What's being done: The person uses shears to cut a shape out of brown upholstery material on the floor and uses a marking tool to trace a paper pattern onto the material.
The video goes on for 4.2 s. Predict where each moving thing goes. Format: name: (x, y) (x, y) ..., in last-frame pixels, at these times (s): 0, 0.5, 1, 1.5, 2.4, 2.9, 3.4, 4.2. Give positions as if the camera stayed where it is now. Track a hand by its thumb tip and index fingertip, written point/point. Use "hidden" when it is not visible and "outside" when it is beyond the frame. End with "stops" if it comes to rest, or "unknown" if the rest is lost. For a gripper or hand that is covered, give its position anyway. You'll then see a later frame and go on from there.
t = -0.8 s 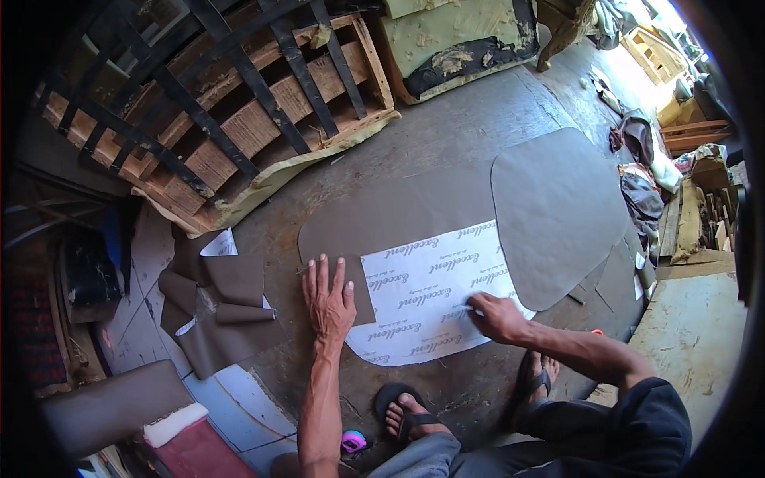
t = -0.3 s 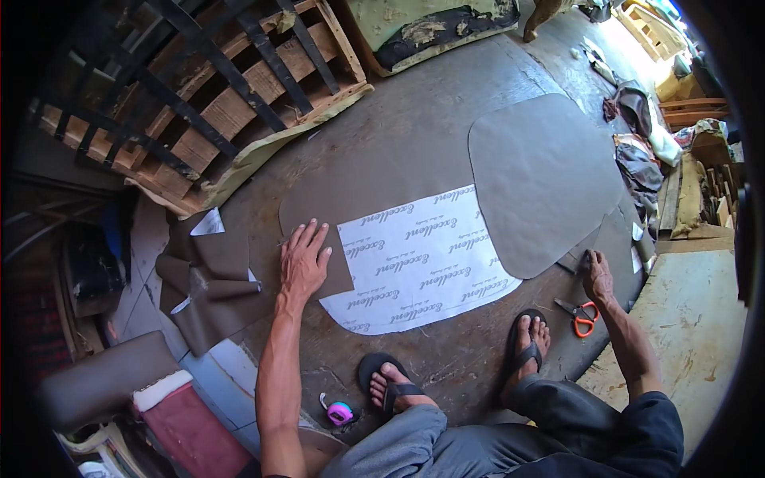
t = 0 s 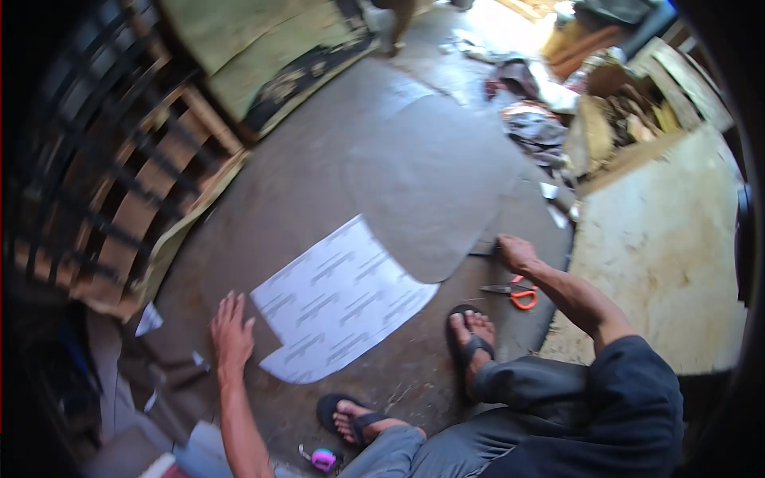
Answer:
orange-handled shears: (514, 290) (506, 291) (419, 366) (355, 416) (287, 397) (281, 392) (274, 389) (263, 381)
left hand: (249, 319)/(239, 294) (239, 361)/(226, 355) (258, 365)/(244, 359) (255, 364)/(244, 361) (258, 363)/(249, 356) stops
right hand: (501, 247)/(502, 242) (520, 293)/(523, 280) (463, 336)/(469, 315) (383, 395)/(397, 377) (290, 388)/(314, 388) (289, 386)/(313, 384) (282, 383)/(306, 382) (269, 369)/(287, 372)

